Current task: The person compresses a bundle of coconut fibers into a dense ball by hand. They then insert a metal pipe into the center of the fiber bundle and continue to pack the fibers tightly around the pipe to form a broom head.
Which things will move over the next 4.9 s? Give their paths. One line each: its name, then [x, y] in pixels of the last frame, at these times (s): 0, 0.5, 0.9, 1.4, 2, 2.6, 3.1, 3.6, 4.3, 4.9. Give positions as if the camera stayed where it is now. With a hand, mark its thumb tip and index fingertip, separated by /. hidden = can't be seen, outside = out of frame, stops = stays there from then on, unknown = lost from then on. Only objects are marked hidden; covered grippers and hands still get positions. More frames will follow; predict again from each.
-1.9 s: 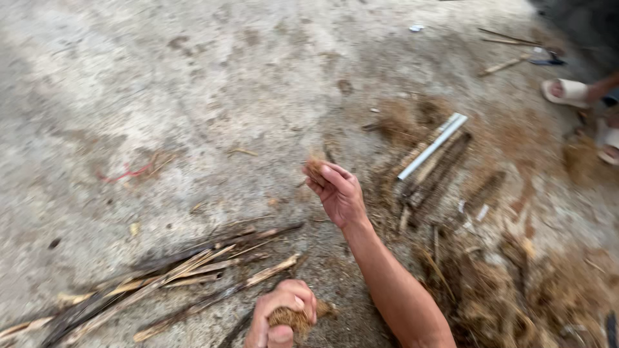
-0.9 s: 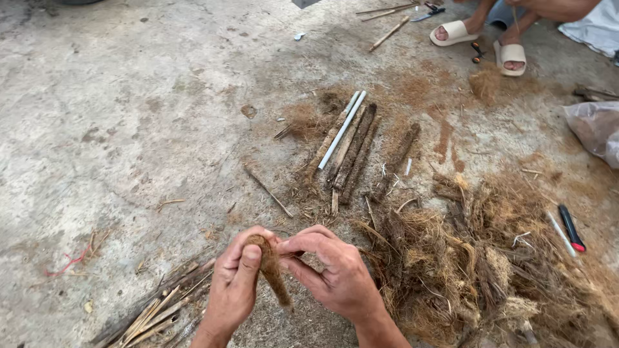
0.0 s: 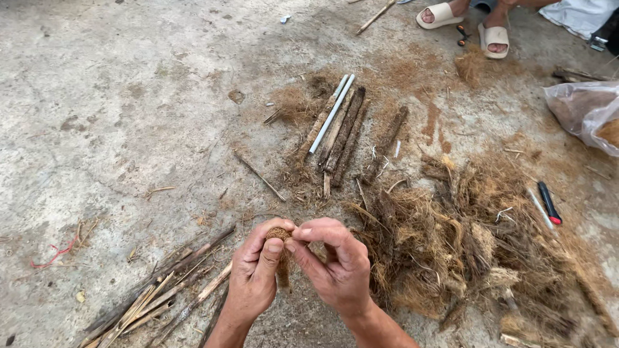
coconut-fiber-wrapped pole: [280, 251] [264, 252] [256, 249] [261, 267] [266, 265] [258, 282] [258, 283] [261, 281] [267, 276] [271, 282]
left hand: [278, 240]/[290, 227] [256, 238]/[274, 224] [255, 251]/[273, 233] [272, 272]/[278, 246] [246, 272]/[276, 245] [232, 309]/[274, 245] [215, 313]/[272, 244] [237, 318]/[277, 249] [258, 285]/[280, 251] [250, 274]/[280, 249]
right hand: [291, 248]/[302, 235] [291, 252]/[293, 226] [268, 264]/[278, 244] [279, 265]/[281, 244] [275, 275]/[279, 258] [274, 291]/[277, 288] [286, 301]/[289, 283] [266, 294]/[278, 285] [272, 289]/[277, 289] [280, 278]/[284, 272]

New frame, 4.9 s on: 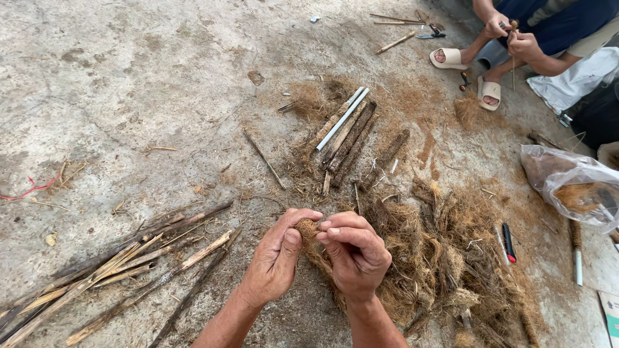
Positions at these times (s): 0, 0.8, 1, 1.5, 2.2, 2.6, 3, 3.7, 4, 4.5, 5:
coconut-fiber-wrapped pole: [311, 242] [308, 239] [305, 235] [305, 230] [306, 230] [311, 231] [308, 233] [301, 229] [303, 228] [296, 243] [290, 247]
left hand: [295, 229]/[320, 215] [294, 229]/[317, 217] [292, 229]/[315, 213] [295, 230]/[315, 212] [301, 235]/[311, 214] [303, 237]/[316, 217] [300, 237]/[314, 215] [292, 229]/[311, 222] [294, 232]/[311, 234] [292, 226]/[299, 196] [260, 230]/[239, 187]
right hand: [321, 240]/[329, 234] [316, 233]/[322, 226] [316, 234]/[319, 223] [309, 244]/[317, 225] [309, 242]/[317, 227] [311, 244]/[326, 228] [308, 246]/[313, 235] [304, 245]/[309, 238] [305, 244]/[312, 231] [304, 252]/[309, 204] [290, 248]/[311, 206]

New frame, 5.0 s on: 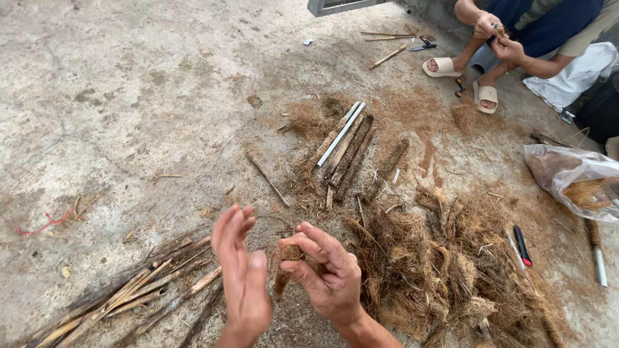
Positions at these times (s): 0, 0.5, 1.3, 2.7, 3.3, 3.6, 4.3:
coconut-fiber-wrapped pole: [286, 265] [287, 259] [284, 265] [294, 241] [331, 222] [328, 220] [311, 221]
short white pipe with black thread: hidden hidden hidden hidden outside outside [372, 233]
left hand: [255, 251]/[234, 211] [271, 270]/[289, 230] [273, 263]/[291, 233] [302, 205]/[305, 214] [346, 193]/[342, 203] [349, 213]/[347, 227] [333, 215]/[343, 221]
right hand: [287, 266]/[304, 224] [288, 274]/[298, 255] [290, 275]/[292, 262] [377, 265]/[377, 222] outside outside [372, 246]/[363, 230]

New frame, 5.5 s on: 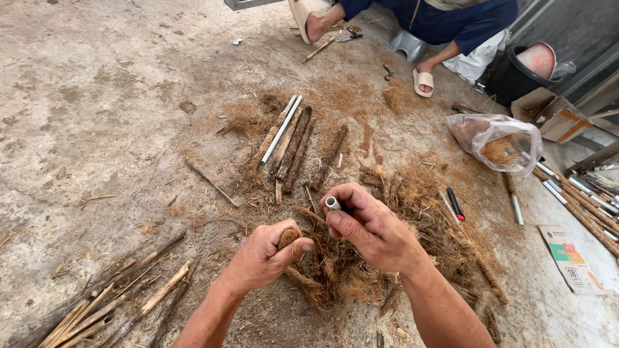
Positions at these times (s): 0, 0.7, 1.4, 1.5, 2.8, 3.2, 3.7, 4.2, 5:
coconut-fiber-wrapped pole: [288, 240] [306, 239] [307, 258] [304, 258] [270, 242] [281, 243] [281, 243] [223, 229] [247, 251]
short white pipe with black thread: [333, 204] [308, 308] [319, 216] [321, 213] [309, 211] [320, 227] [351, 223] [337, 259] hidden
left hand: [309, 244]/[290, 252] [325, 235]/[308, 254] [319, 262]/[322, 249] [314, 261]/[318, 245] [288, 234]/[283, 220] [300, 245]/[290, 207] [310, 240]/[285, 213] [231, 231]/[233, 232] [255, 252]/[261, 239]
right hand: [336, 217]/[327, 209] [311, 305]/[312, 295] [300, 236]/[318, 224] [299, 234]/[320, 223] [296, 211]/[294, 223] [293, 235]/[288, 234] [326, 219]/[323, 227] [318, 253]/[325, 269] [274, 337]/[271, 325]

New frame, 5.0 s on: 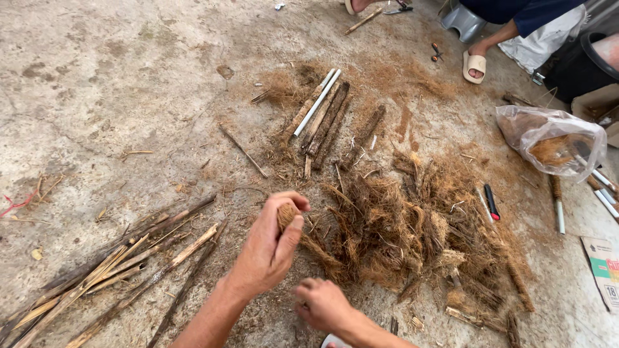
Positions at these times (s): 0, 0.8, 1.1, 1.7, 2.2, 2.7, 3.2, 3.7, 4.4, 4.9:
coconut-fiber-wrapped pole: [287, 218] [299, 230] [295, 224] [302, 221] [307, 219] [308, 221] [307, 223] [301, 226] [301, 235] [294, 233]
left hand: [297, 220]/[302, 208] [313, 245]/[306, 204] [305, 231]/[300, 205] [311, 231]/[312, 202] [312, 232]/[313, 198] [301, 231]/[311, 197] [303, 225]/[317, 209] [290, 224]/[297, 222] [288, 231]/[290, 239] [283, 225]/[281, 206]
right hand: [297, 305]/[294, 293] [310, 230]/[306, 215] [310, 222]/[310, 210] [313, 233]/[316, 222] [312, 237]/[314, 224] [314, 238]/[315, 230] [313, 239]/[311, 224] [303, 241]/[303, 219] [304, 257]/[300, 212] [293, 252]/[281, 228]

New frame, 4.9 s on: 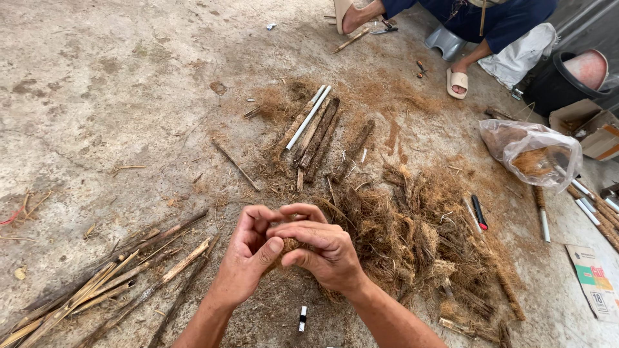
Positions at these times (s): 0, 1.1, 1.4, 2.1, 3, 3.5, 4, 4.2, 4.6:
coconut-fiber-wrapped pole: [289, 246] [265, 243] [268, 236] [277, 242] [283, 237] [281, 245] [279, 251] [279, 253] [287, 229]
left hand: [278, 237]/[276, 219] [280, 240]/[266, 197] [281, 235]/[278, 199] [297, 242]/[274, 195] [298, 232]/[304, 229] [302, 226]/[305, 223] [301, 221]/[303, 214] [305, 224]/[302, 220] [296, 229]/[305, 223]
right hand: [288, 264]/[276, 241] [286, 263]/[266, 220] [299, 257]/[276, 225] [286, 253]/[278, 234] [292, 222]/[273, 210] [196, 300]/[176, 213] [212, 274]/[187, 193] [242, 256]/[215, 152] [274, 196]/[259, 188]

